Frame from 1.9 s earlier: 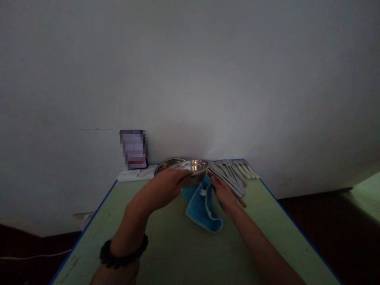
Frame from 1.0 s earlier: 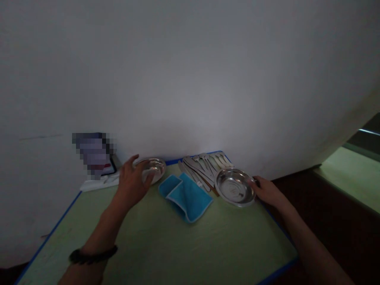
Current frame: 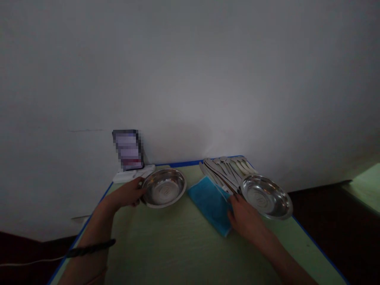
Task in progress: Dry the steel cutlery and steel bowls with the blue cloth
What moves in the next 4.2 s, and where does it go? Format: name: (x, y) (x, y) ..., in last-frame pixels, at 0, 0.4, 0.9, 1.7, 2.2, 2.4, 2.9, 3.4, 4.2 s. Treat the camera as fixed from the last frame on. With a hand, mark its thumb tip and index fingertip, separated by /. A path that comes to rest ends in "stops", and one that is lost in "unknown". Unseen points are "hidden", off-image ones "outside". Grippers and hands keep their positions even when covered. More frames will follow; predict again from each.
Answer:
deep steel bowl: (164, 188) (166, 195) (170, 218) (172, 197) (177, 220) (176, 197) (182, 191) (174, 181) (177, 179)
blue cloth: (212, 203) (212, 204) (214, 187) (183, 188) (181, 197) (183, 181) (183, 174) (184, 170) (186, 165)
left hand: (150, 190)/(148, 186) (149, 195)/(150, 188) (165, 190)/(159, 198) (162, 172)/(162, 178) (172, 182)/(171, 191) (165, 169)/(166, 175) (170, 181)/(173, 183) (163, 175)/(167, 173) (162, 170)/(162, 174)
right hand: (231, 207)/(228, 201) (222, 203)/(223, 189) (215, 185)/(212, 183) (188, 187)/(191, 186) (178, 190)/(181, 185) (183, 172)/(187, 176) (185, 168)/(183, 164) (187, 165)/(187, 168) (188, 160)/(187, 159)

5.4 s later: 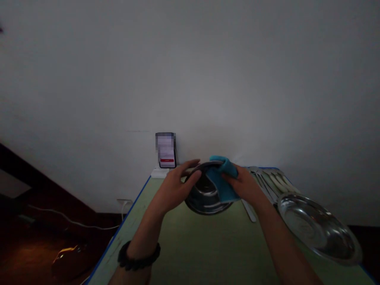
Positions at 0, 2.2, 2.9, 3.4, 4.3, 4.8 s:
deep steel bowl: (208, 188) (210, 168) (222, 168) (208, 166) (206, 167) (204, 165)
blue cloth: (223, 177) (224, 174) (212, 181) (218, 171) (216, 167) (215, 163)
left hand: (202, 174)/(203, 164) (199, 163)/(195, 150) (200, 162)/(208, 153) (194, 161)/(194, 151) (188, 158)/(197, 153) (185, 156)/(199, 156)
right hand: (219, 174)/(216, 168) (228, 166)/(228, 153) (206, 176)/(206, 155) (207, 181)/(210, 165) (212, 180)/(211, 165) (226, 171)/(224, 158)

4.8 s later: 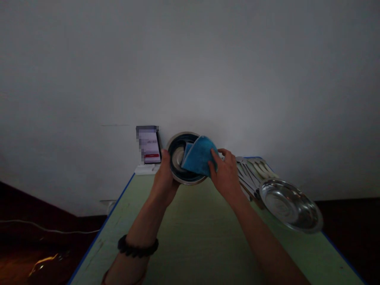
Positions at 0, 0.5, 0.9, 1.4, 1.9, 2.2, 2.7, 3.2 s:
deep steel bowl: (188, 158) (198, 160) (209, 192) (197, 157) (197, 161) (195, 183) (196, 165) (195, 157)
blue cloth: (201, 156) (210, 158) (216, 169) (209, 161) (209, 163) (207, 166) (212, 163) (208, 162)
right hand: (211, 162)/(210, 150) (208, 160)/(220, 154) (215, 169)/(215, 163) (208, 161)/(206, 160) (208, 159)/(205, 160) (208, 168)/(207, 164) (206, 166)/(206, 162) (205, 161)/(202, 160)

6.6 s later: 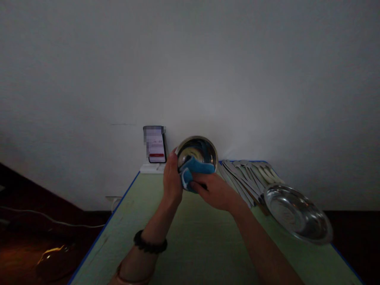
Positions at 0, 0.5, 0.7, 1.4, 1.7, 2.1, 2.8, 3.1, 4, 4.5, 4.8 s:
deep steel bowl: (197, 161) (205, 165) (203, 168) (196, 182) (181, 205) (184, 194) (189, 170) (194, 201) (190, 176) (191, 192) (198, 184)
blue cloth: (195, 171) (202, 161) (190, 172) (218, 160) (223, 155) (207, 195) (212, 173) (212, 192) (219, 173) (210, 179) (224, 174)
left hand: (171, 153)/(180, 149) (180, 157)/(188, 154) unknown
right hand: (191, 185)/(185, 189) (190, 174)/(184, 160) (179, 198)/(177, 178) (230, 150)/(218, 159) (246, 145)/(235, 144) (205, 169)/(194, 164) (218, 153)/(216, 169) (205, 166)/(206, 173) (212, 159)/(206, 165) (208, 162)/(208, 173) (215, 160)/(211, 167)

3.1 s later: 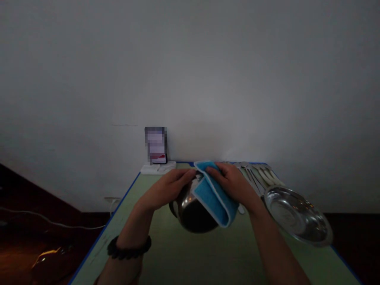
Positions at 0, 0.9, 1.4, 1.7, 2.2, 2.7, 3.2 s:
deep steel bowl: (196, 203) (192, 178) (193, 194) (200, 186) (199, 171) (196, 174) (196, 173)
blue cloth: (214, 195) (221, 176) (212, 181) (225, 177) (227, 169) (223, 172) (222, 169)
left hand: (194, 172)/(194, 186) (174, 155)/(176, 169) (190, 164)/(190, 177) (188, 162)/(190, 172) (180, 156)/(183, 163) (176, 156)/(181, 163) unknown
right hand: (208, 168)/(208, 175) (214, 161)/(208, 167) (210, 164)/(210, 175) (217, 162)/(212, 169) (223, 159)/(215, 163) (221, 161)/(212, 161) (220, 160)/(212, 158)

